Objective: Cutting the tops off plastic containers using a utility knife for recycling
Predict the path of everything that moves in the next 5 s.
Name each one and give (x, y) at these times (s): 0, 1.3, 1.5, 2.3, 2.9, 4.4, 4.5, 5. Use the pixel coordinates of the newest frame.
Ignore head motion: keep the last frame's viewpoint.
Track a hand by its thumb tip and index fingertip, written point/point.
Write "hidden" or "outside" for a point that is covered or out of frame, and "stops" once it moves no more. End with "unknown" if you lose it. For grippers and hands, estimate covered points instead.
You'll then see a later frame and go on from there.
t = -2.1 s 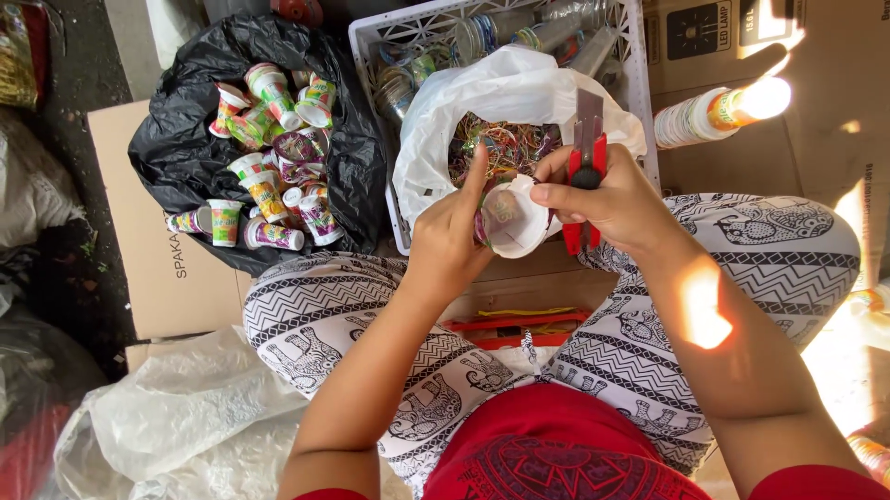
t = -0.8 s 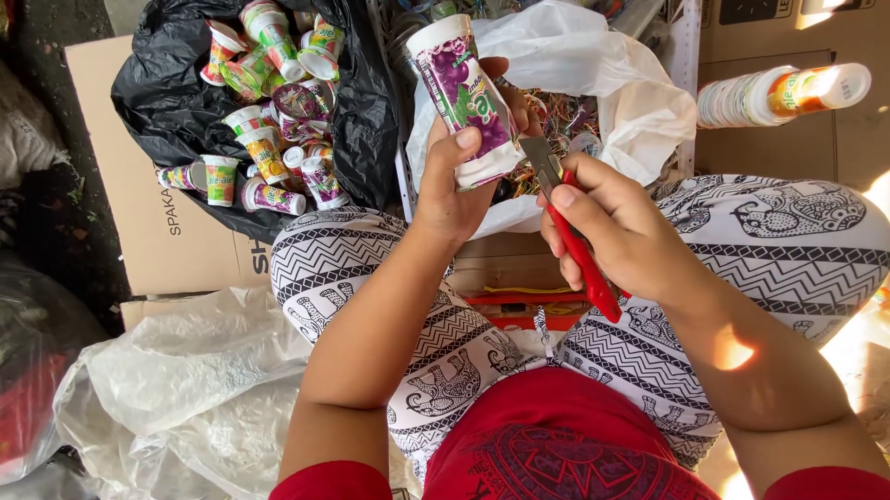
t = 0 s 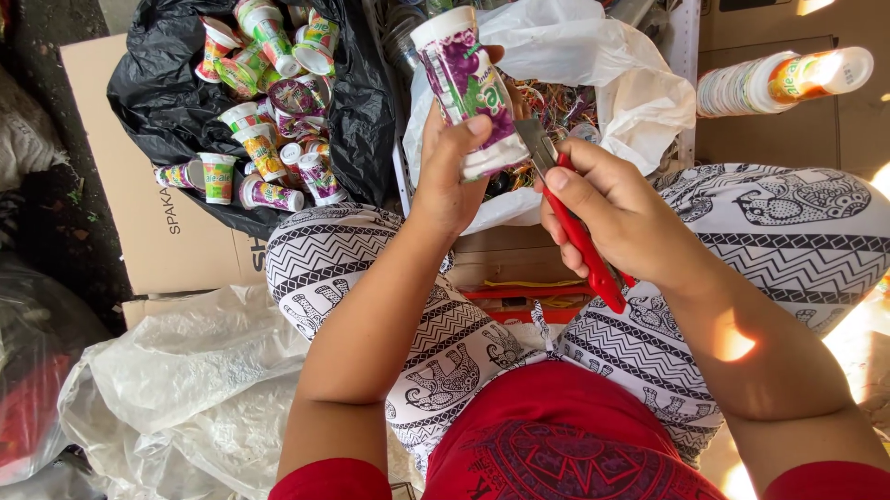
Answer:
red utility knife: (574, 222) (579, 215) (580, 216) (596, 200) (578, 214) (572, 215) stops
purple plastic cup without lid: (469, 93) (468, 84) (459, 78) (496, 76) (484, 71) (475, 59) (484, 66) (477, 63)
left hand: (485, 130)/(493, 54) (487, 107)/(483, 77) (474, 95)/(470, 65) (497, 106)/(505, 69) (473, 88)/(435, 36) (474, 83)/(435, 42) (490, 90)/(453, 42) (478, 85)/(445, 46)
right hand: (554, 172)/(542, 190) (558, 159)/(547, 178) (557, 167)/(546, 182) (573, 144)/(562, 163) (558, 146)/(540, 162) (551, 157)/(536, 172) (551, 152)/(538, 164) (548, 154)/(534, 171)

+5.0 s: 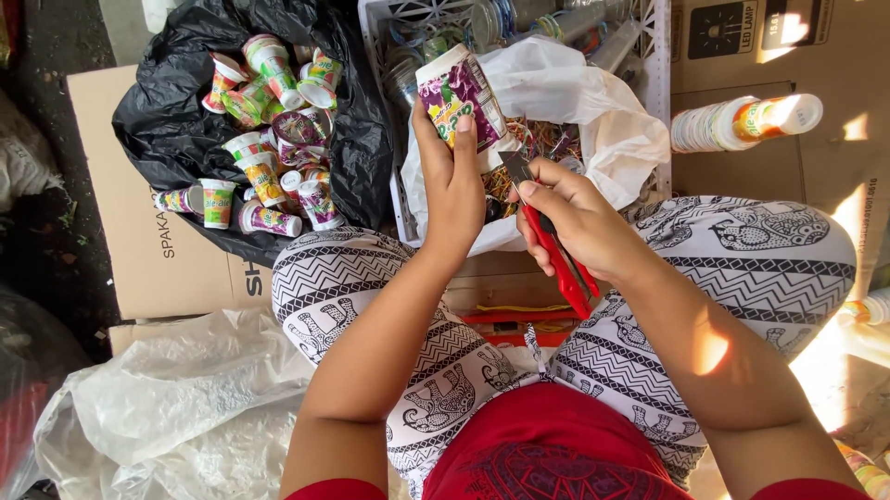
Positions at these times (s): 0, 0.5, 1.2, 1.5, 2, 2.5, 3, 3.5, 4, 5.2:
red utility knife: (549, 236) (554, 226) (550, 226) (551, 227) (259, 31) (260, 46) (546, 226) (538, 237) (541, 238) (556, 225)
purple plastic cup without lid: (462, 106) (471, 110) (472, 114) (457, 112) (367, 89) (372, 90) (423, 105) (456, 113) (469, 117) (481, 96)
left hand: (463, 125)/(433, 90) (460, 119)/(437, 91) (457, 120)/(442, 102) (455, 116)/(443, 95) (367, 114)/(379, 91) (367, 112)/(390, 86) (401, 116)/(430, 84) (453, 126)/(426, 86) (473, 129)/(442, 88) (489, 126)/(445, 78)
right hand: (526, 186)/(514, 201) (535, 173)/(523, 183) (532, 173)/(519, 185) (529, 175)/(516, 190) (391, 135)/(365, 34) (362, 109)/(352, 29) (527, 166)/(512, 181) (518, 190)/(515, 205) (523, 181)/(516, 195) (543, 168)/(536, 183)

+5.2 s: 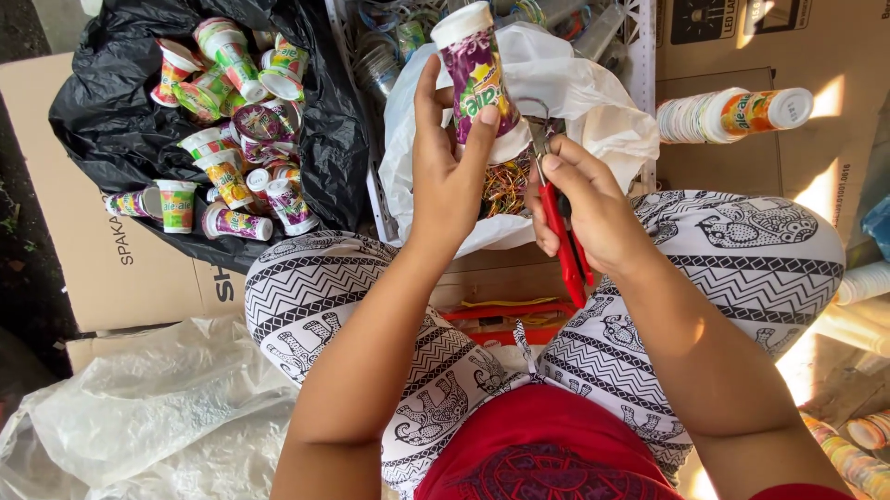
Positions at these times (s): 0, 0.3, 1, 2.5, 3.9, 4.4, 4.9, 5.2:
red utility knife: (560, 222) (549, 229) (543, 226) (568, 191) (656, 174) outside (825, 133) (824, 136)
purple plastic cup without lid: (480, 82) (468, 81) (465, 84) (477, 93) (569, 140) (832, 87) (778, 102) (772, 103)
left hand: (489, 115)/(438, 60) (477, 107)/(423, 62) (478, 106)/(416, 64) (497, 131)/(462, 73) (561, 198)/(541, 81) (562, 171)/(517, 67) (556, 165)/(538, 82) (659, 147)/(666, 103)
right hand: (547, 162)/(539, 177) (534, 173)/(526, 186) (528, 169)/(524, 186) (523, 173)/(526, 159) (597, 161)/(614, 113) (845, 85)/outside (781, 106)/(835, 75) (782, 116)/(828, 78)

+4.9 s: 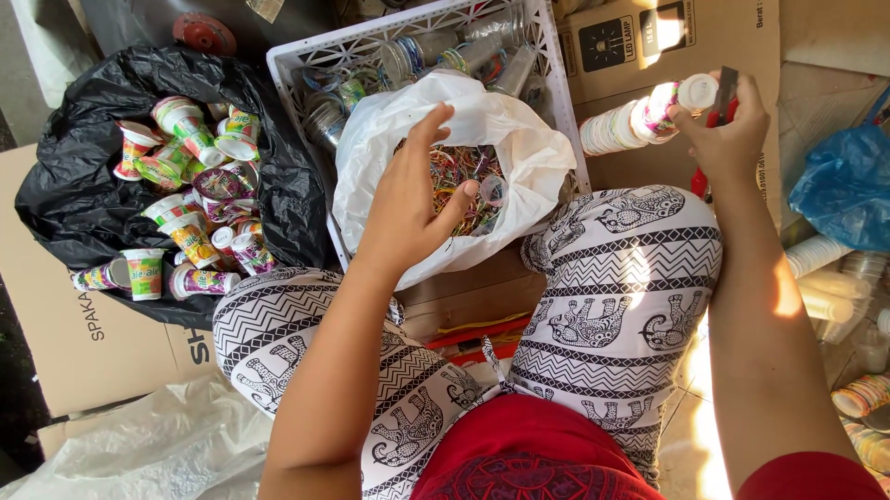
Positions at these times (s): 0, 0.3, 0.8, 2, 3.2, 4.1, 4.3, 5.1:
red utility knife: (715, 128) (714, 130) (705, 149) (491, 165) (443, 156) (408, 157) (437, 143) (452, 148)
purple plastic cup without lid: (674, 106) (670, 106) (661, 130) (645, 108) stops
purple plastic cup with foil lid: (253, 254) (253, 254) (253, 254) (253, 254) (146, 252) (274, 135) (340, 114) (358, 118)
left hand: (474, 182)/(446, 112) (576, 156)/(574, 118) (661, 160)/(655, 108) (190, 189)/(195, 201) (98, 215)/(150, 197) (228, 91)/(271, 88) (298, 59)/(343, 58) (341, 90)/(377, 89)
right hand: (675, 109)/(711, 78) (678, 117)/(706, 82) (674, 141)/(692, 110) (434, 174)/(441, 146) (389, 165)/(388, 131) (367, 166)/(357, 103) (399, 135)/(399, 112) (443, 168)/(439, 140)

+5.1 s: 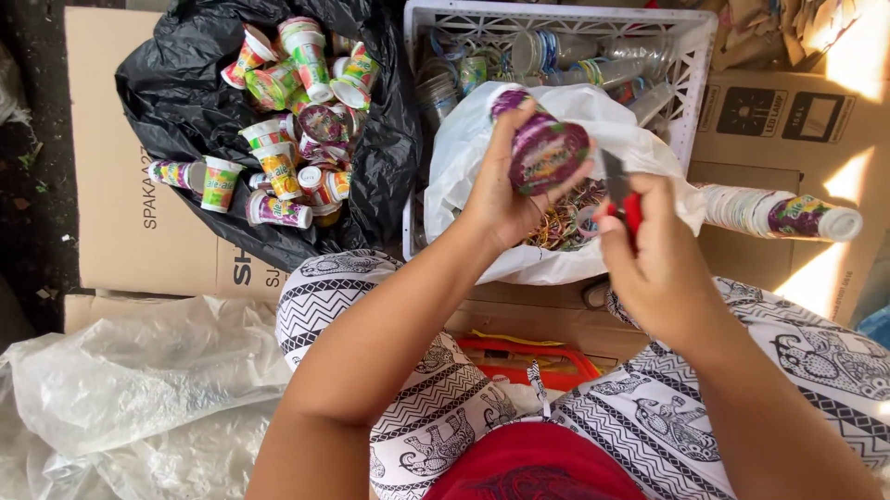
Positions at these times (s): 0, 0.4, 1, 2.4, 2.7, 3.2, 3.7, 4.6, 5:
red utility knife: (626, 208) (585, 218) (596, 203) (582, 196) (581, 199) (583, 201) (576, 215) (655, 206) (630, 227)
purple plastic cup with foil lid: (538, 143) (534, 147) (555, 154) (552, 155) (551, 154) (549, 155) (546, 147) (538, 130) (546, 148)
left hand: (529, 107)/(549, 110) (512, 113)/(538, 126) (534, 122)/(556, 139) (550, 127)/(568, 138) (549, 127)/(569, 132) (552, 129)/(570, 135) (547, 122)/(564, 135) (508, 117)/(551, 113) (528, 107)/(555, 118)
right hand: (607, 225)/(615, 195) (572, 228)/(578, 175) (579, 217)/(607, 180) (566, 214)/(592, 175) (567, 219)/(592, 179) (570, 221)/(592, 180) (564, 237)/(579, 198) (633, 209)/(659, 171) (603, 233)/(626, 203)

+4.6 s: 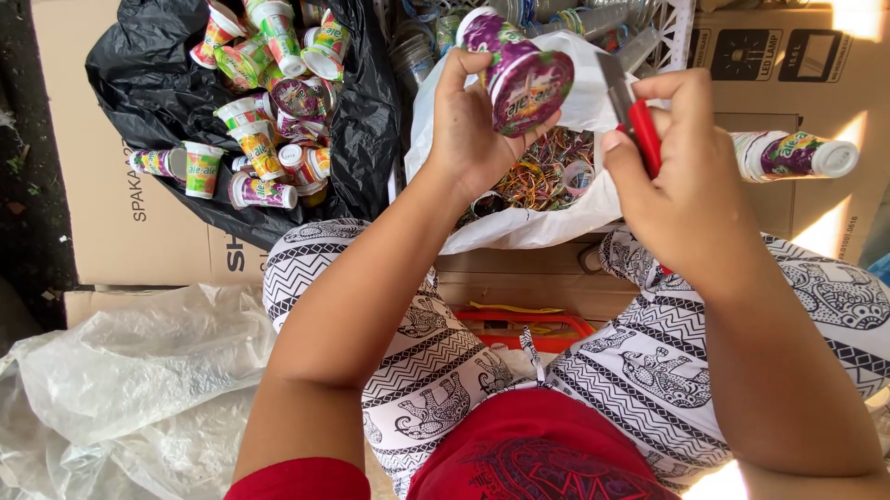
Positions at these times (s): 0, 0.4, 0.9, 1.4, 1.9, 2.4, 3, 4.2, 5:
red utility knife: (640, 132) (615, 157) (568, 138) (562, 126) (562, 129) (563, 133) (564, 138) (557, 151) (542, 152)
purple plastic cup with foil lid: (515, 69) (522, 83) (519, 78) (520, 81) (527, 93) (541, 108) (547, 118) (520, 78) (495, 60)
left hand: (482, 59)/(529, 54) (499, 40)/(532, 55) (499, 41)/(527, 50) (501, 43)/(532, 57) (516, 57)/(536, 70) (523, 65)/(545, 87) (527, 82)/(549, 101) (520, 61)/(495, 63) (487, 41)/(465, 42)
right hand: (617, 138)/(642, 93) (587, 167)/(609, 131) (552, 162)/(560, 111) (546, 149)/(559, 93) (549, 154)/(562, 105) (550, 158)/(566, 110) (550, 162)/(572, 145) (547, 174)/(566, 167) (534, 176)/(553, 162)

